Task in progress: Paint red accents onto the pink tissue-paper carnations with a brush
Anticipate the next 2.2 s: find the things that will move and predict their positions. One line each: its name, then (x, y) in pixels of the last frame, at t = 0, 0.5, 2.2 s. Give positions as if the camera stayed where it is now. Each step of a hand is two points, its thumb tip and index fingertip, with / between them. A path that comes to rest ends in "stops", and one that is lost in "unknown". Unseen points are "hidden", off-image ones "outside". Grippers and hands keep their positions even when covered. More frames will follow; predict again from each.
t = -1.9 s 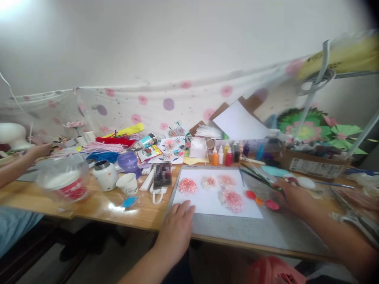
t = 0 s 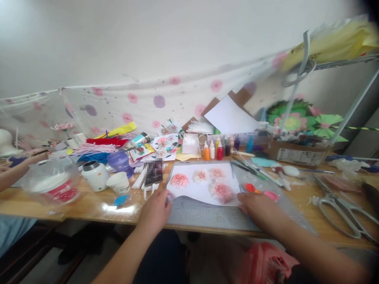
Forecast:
white paper sheet with pink tissue carnations: (203, 182) (206, 181) (196, 185)
left hand: (169, 202)/(171, 197) (178, 187)/(178, 186) (177, 156)/(174, 154)

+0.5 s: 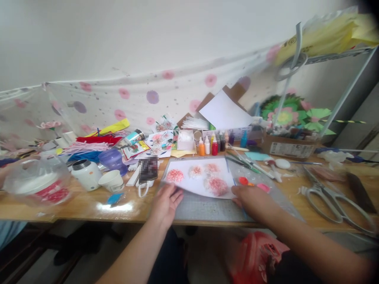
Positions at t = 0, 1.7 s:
white paper sheet with pink tissue carnations: (200, 177) (191, 181)
left hand: (172, 183)/(172, 182) (172, 153)/(168, 151)

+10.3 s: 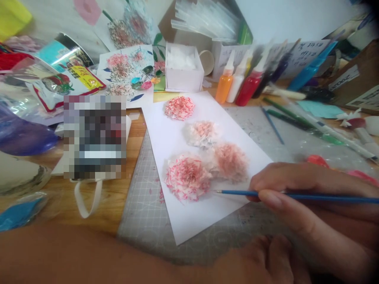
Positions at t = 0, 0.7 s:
left hand: outside/(281, 257) outside/(283, 247)

